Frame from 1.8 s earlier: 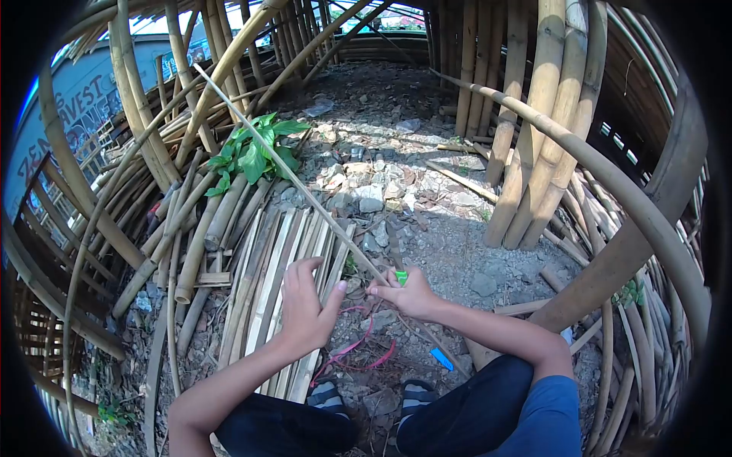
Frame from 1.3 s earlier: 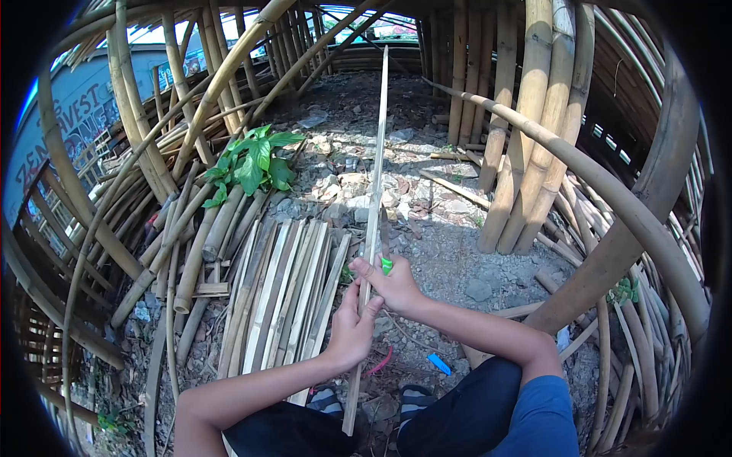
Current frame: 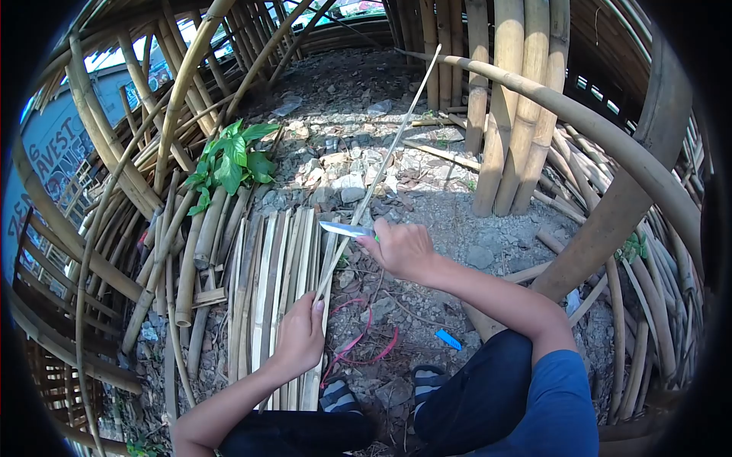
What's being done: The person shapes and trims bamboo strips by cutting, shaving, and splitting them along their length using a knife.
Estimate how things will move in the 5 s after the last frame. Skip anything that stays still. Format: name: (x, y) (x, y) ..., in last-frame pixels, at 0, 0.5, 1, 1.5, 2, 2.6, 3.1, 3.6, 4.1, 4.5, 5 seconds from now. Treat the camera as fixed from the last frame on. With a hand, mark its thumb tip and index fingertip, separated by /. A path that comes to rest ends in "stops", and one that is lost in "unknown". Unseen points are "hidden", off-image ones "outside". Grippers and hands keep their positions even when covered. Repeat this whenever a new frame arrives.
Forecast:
long bamboo strip: (358, 215) (346, 220) (339, 227) (336, 228) (331, 232) (337, 234) (338, 233) (336, 238) (341, 236) stops
green-handled knife: (364, 233) (357, 225) (354, 226) (340, 247) (345, 238) (351, 241) (343, 255) (372, 208) (378, 200) (379, 200) (376, 211)
left hand: (318, 304)/(316, 299) (308, 297)/(307, 293) (301, 297)/(300, 291) (300, 303)/(297, 294) (295, 306)/(296, 301) (297, 306)/(298, 304) (298, 306)/(297, 303) (295, 311)/(294, 304) (299, 312)/(297, 304) (294, 314)/(294, 307) (293, 321)/(294, 313)
right hand: (361, 240)/(385, 239) (360, 232)/(382, 231) (360, 234)/(377, 232) (346, 253)/(364, 251) (351, 245)/(368, 242) (355, 248)/(373, 247) (350, 261)/(368, 259) (371, 220)/(387, 225) (382, 210)/(399, 214) (384, 207)/(399, 210) (383, 222)/(399, 224)

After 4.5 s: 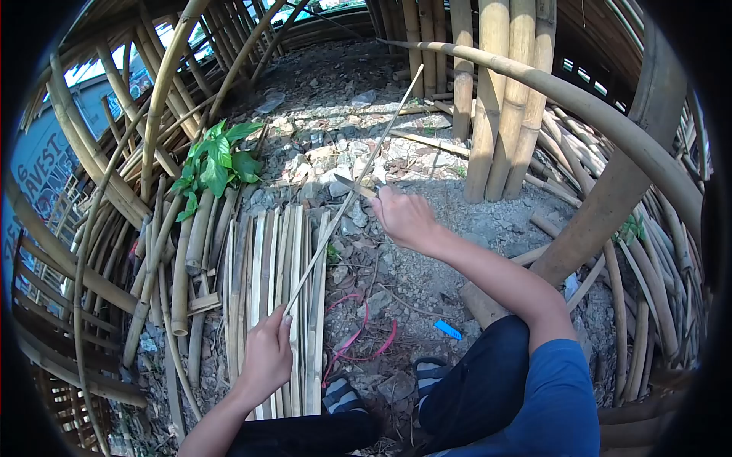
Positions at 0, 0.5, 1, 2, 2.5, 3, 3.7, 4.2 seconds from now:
long bamboo strip: (329, 232) (333, 235) (342, 241) (318, 281) (319, 313) (317, 321) (306, 318) (298, 316)
green-handled knife: (367, 193) (365, 205) (391, 178) (383, 195) (411, 192) (423, 186) (456, 168) (480, 156)
left hand: (287, 319)/(286, 311) (286, 326)/(287, 317) (290, 332)/(290, 326) (239, 405)/(238, 385) (219, 443)/(217, 425) outside/(212, 441) unknown
right hand: (373, 200)/(388, 202) (373, 216)/(390, 217) (397, 187)/(411, 189) (395, 196)/(409, 200) (421, 195)/(431, 197) (424, 191)/(435, 193) unknown

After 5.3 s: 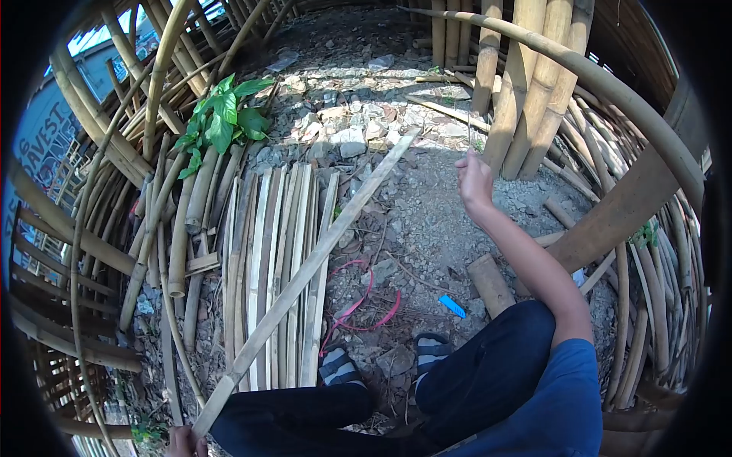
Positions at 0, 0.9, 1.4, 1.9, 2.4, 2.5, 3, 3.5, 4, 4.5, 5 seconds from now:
long bamboo strip: (296, 286) (313, 245) (309, 242) (313, 241) (319, 241) (318, 241) (324, 248) (312, 249) (314, 243) (315, 245) (287, 297)
green-handled knife: (470, 149) (343, 241) (387, 174) (345, 210) (362, 207) (362, 204) (351, 218) (375, 174) (376, 174) (393, 172) (384, 164)
left hand: (198, 439)/(192, 430) (267, 305)/(265, 294) (259, 310)/(259, 297) (261, 315)/(262, 304) (261, 319)/(264, 313) (260, 320)/(262, 319) (266, 320)/(269, 322) (257, 323)/(257, 337) (253, 321)/(257, 333) (246, 335)/(244, 350) (223, 429)/(228, 427)
right hand: (470, 152)/(460, 170) (352, 250)/(369, 248) (388, 184)/(402, 196) (357, 218)/(373, 220) (372, 212)/(388, 218) (370, 211)/(387, 214) (362, 226)/(379, 229) (378, 193)/(395, 198) (389, 186)/(404, 195) (404, 182)/(416, 189) (395, 175)/(410, 185)

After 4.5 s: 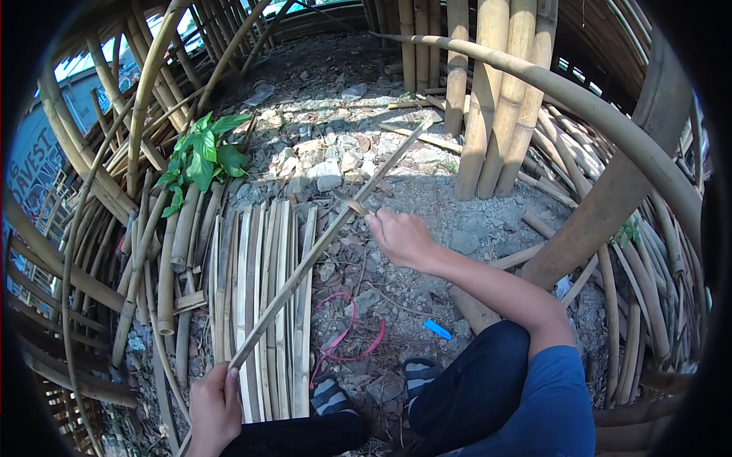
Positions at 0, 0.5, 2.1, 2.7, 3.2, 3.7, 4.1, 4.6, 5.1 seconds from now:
long bamboo strip: (291, 286) (267, 335) hidden (252, 365) (223, 351) (197, 355) (253, 340) (259, 350) (258, 353)
green-handled knife: (361, 209) (351, 203) hidden (411, 263) (356, 305) (359, 310) (367, 308) (359, 317) (364, 312)
left hand: (232, 372)/(232, 386) (218, 456)/(222, 456) unknown

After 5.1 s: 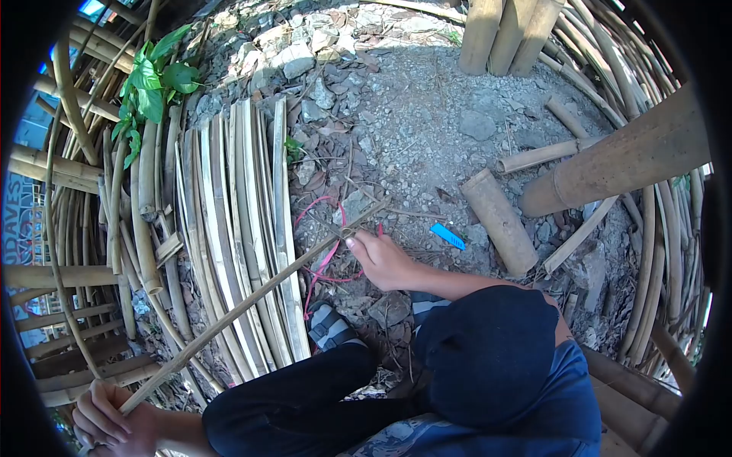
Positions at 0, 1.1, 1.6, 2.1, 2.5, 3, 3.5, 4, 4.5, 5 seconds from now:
long bamboo strip: (208, 336) (221, 340) (224, 335) (220, 332) (210, 328) (207, 322) (204, 317) (206, 309) (204, 311) (201, 312)
green-handled knife: (347, 235) (386, 213) (379, 222) (369, 235) (385, 215) (393, 211) (399, 209) (380, 213) (377, 212) (383, 211)
right hand: (354, 238)/(361, 245) (390, 218)/(395, 228) (386, 226)/(391, 236) (377, 240)/(381, 248) (389, 219)/(394, 230) (394, 211)/(399, 224) (400, 210)/(403, 225) (384, 216)/(387, 227) stops

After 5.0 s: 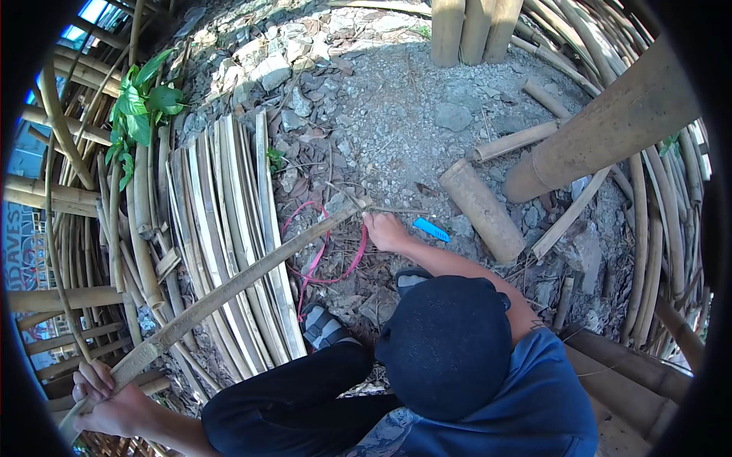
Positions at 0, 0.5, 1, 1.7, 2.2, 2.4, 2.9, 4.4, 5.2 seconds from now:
long bamboo strip: (191, 315) (188, 321) (181, 322) (185, 342) (184, 347) (181, 352) (193, 346) (205, 325) (205, 326)
green-handled knife: (363, 210) (378, 210) (361, 204) (289, 258) (312, 242) (346, 219) (308, 249) (334, 221) (330, 223)
right hand: (366, 215)/(372, 226) (378, 210)/(384, 221) (366, 208)/(372, 218) (299, 263)/(326, 278) (320, 241)/(341, 258) (346, 222)/(367, 245) (314, 255)/(334, 269) (337, 223)/(353, 241) (338, 223)/(350, 237)

